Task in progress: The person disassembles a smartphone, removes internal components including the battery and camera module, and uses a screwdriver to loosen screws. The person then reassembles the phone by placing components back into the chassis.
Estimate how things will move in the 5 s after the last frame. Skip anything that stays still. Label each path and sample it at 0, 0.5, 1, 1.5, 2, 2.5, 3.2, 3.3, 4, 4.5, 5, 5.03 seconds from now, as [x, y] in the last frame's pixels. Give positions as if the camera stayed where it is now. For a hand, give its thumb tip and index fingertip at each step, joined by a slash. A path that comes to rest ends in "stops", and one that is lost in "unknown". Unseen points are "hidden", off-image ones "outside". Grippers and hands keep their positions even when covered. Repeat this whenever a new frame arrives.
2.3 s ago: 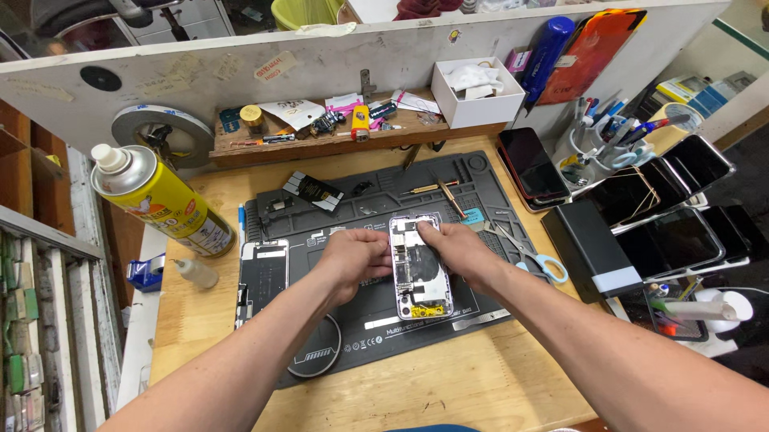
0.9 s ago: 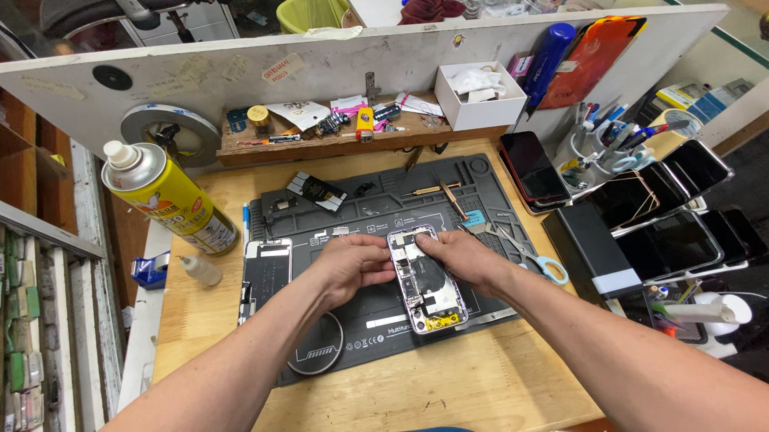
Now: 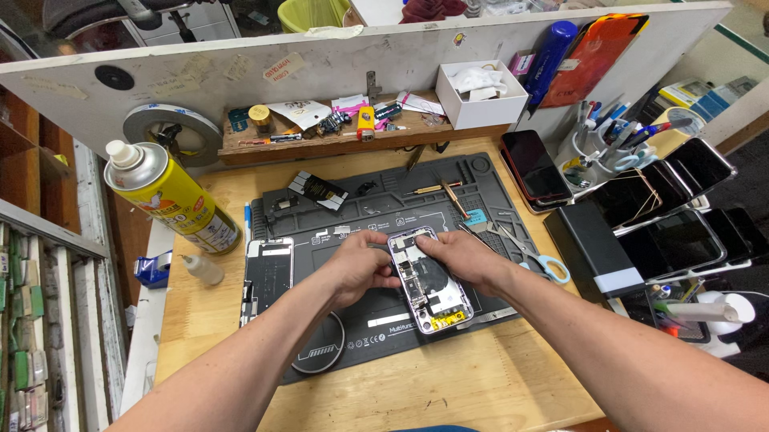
opened white smartphone chassis: [430, 281] [431, 280] [421, 275] [420, 265] [420, 262] [402, 256] [388, 281] stops
small SIM card tray: hidden hidden [383, 259] [334, 230] [346, 226] stops
small metal phone component: hidden hidden hidden hidden hidden hidden hidden hidden hidden [393, 237] [368, 230] [368, 230]
left hand: [392, 259]/[390, 242] [390, 252]/[398, 248] [381, 254]/[385, 252] [332, 229]/[334, 229] [338, 225]/[341, 221] [392, 237]/[400, 234] [392, 259]/[397, 252] [391, 260]/[397, 251] [393, 264]/[391, 260] [386, 259]/[378, 244] [354, 229]/[361, 229] [356, 229]/[362, 229]
right hand: [419, 240]/[414, 260] [419, 238]/[411, 258] [410, 234]/[407, 253] [419, 225]/[415, 246] [424, 221]/[416, 243] [423, 217]/[416, 243] [433, 251]/[434, 246] [433, 249]/[435, 243] [404, 262]/[404, 255] [400, 236]/[400, 232] [378, 225]/[378, 229] [379, 225]/[378, 229]

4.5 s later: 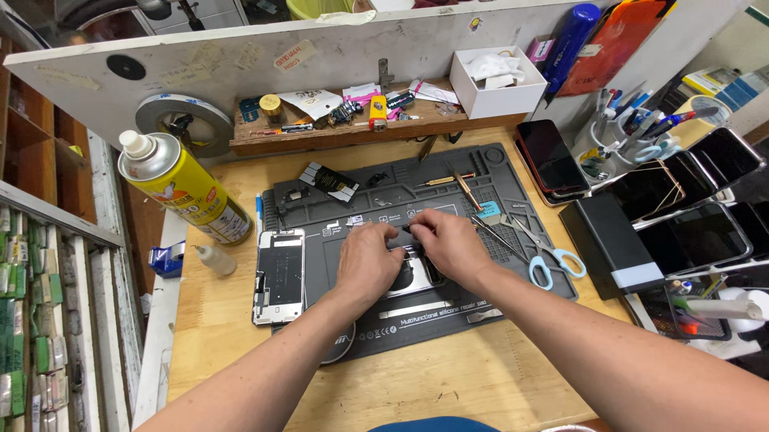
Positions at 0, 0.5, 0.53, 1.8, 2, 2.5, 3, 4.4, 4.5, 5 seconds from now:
opened white smartphone chassis: [399, 274] [398, 273] [398, 273] [398, 273] [398, 273] [398, 273] [400, 278] [413, 233] stops
small metal phone component: [406, 229] [381, 221] [380, 221] [380, 216] [376, 216] [382, 216] [382, 216] hidden hidden hidden
left hand: [398, 251]/[391, 236] [367, 220]/[374, 220] [368, 220]/[375, 221] [344, 243]/[349, 241] [345, 242]/[350, 240] [358, 243]/[363, 243] [376, 254]/[382, 254] [420, 237]/[430, 235] [423, 243]/[429, 235] [420, 249]/[425, 238]
right hand: [413, 228]/[413, 224] [391, 216]/[391, 220] [392, 216]/[391, 221] [383, 213]/[389, 218] [381, 213]/[387, 216] [421, 237]/[418, 226] [428, 311]/[413, 242] [452, 255]/[451, 245] stops

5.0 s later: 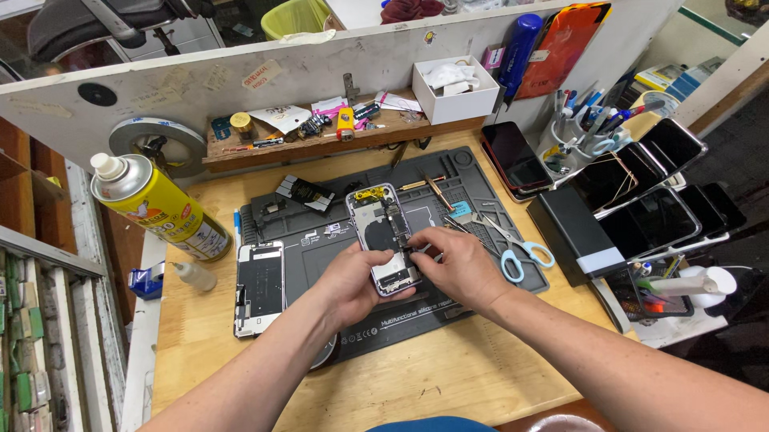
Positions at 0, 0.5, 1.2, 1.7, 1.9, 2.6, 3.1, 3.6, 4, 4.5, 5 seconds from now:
opened white smartphone chassis: [382, 240] [381, 244] [379, 245] [380, 240] [382, 244] [384, 255] stops
metal tweezers: [463, 229] [463, 229] [463, 229] [450, 236] [445, 238] [429, 246] [404, 260] [405, 259] [419, 257] [420, 256] [406, 246]
left hand: [389, 251]/[394, 241] [388, 253]/[396, 245] [398, 259]/[391, 243] [401, 257]/[393, 240] [401, 261]/[393, 245] [381, 255]/[388, 257] [380, 258]/[386, 260] stops
right hand: [414, 257]/[413, 244] [413, 261]/[412, 249] [410, 269]/[411, 257] [417, 239]/[414, 231] [414, 245]/[418, 237] [434, 252]/[433, 248] [408, 271]/[414, 271] [408, 267]/[418, 263] [403, 265]/[422, 256] [404, 270]/[424, 260] [395, 255]/[409, 249]

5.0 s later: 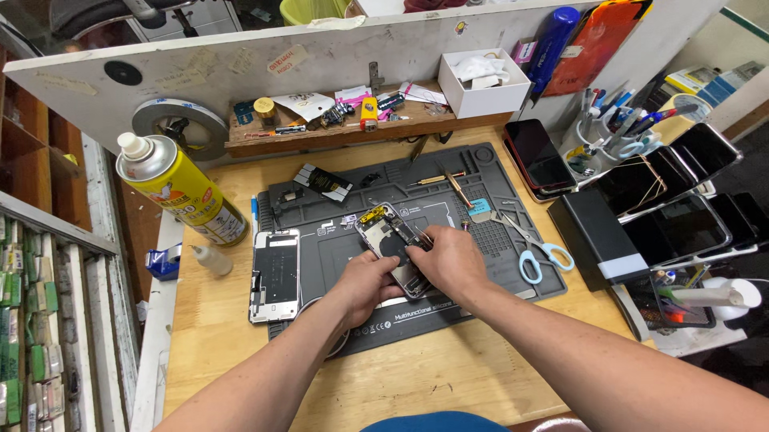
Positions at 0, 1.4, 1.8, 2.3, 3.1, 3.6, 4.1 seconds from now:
opened white smartphone chassis: [396, 250] [403, 270] stops
metal tweezers: [423, 241] [433, 260] [429, 248] stops
left hand: [397, 257]/[403, 257] [412, 264]/[409, 262] [415, 265]/[409, 262] [418, 266]/[413, 267] stops
right hand: [411, 250]/[425, 244] [417, 274]/[427, 283] [422, 246]/[430, 266] [423, 248]/[434, 256] stops

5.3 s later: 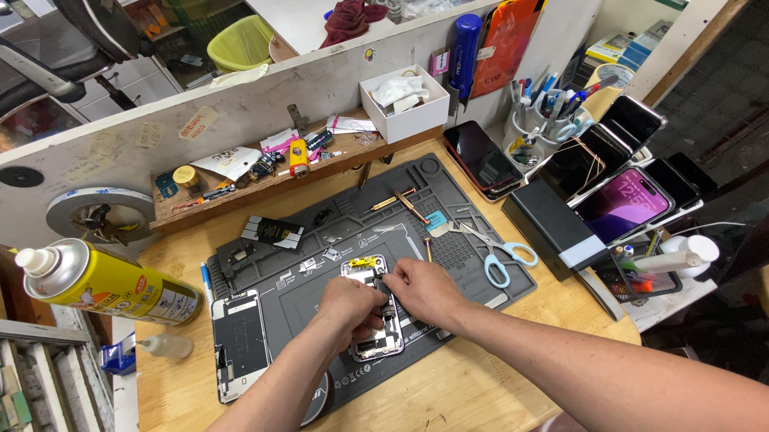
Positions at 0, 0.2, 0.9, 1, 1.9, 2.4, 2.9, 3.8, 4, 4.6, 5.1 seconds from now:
left hand: [384, 297]/[380, 303] [385, 297]/[380, 302] [384, 297]/[379, 302] [385, 297]/[381, 301] [383, 298]/[381, 304] [385, 298]/[374, 296] [385, 299]/[375, 299] [375, 297]/[363, 280] [377, 283]/[375, 271] [370, 275]/[366, 271] [362, 273]/[362, 274]

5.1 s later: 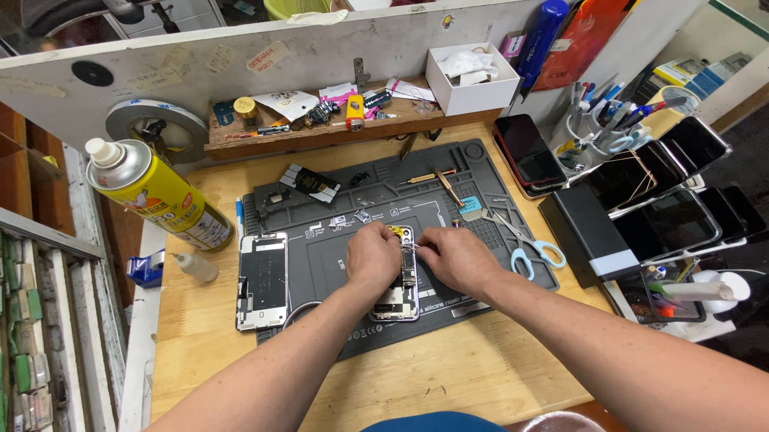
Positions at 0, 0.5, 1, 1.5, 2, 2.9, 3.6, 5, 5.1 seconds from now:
left hand: [392, 238]/[391, 240] [393, 240]/[391, 243] [391, 242]/[392, 245] [417, 278]/[391, 258] [425, 279]/[397, 262] [419, 270]/[396, 259] stops

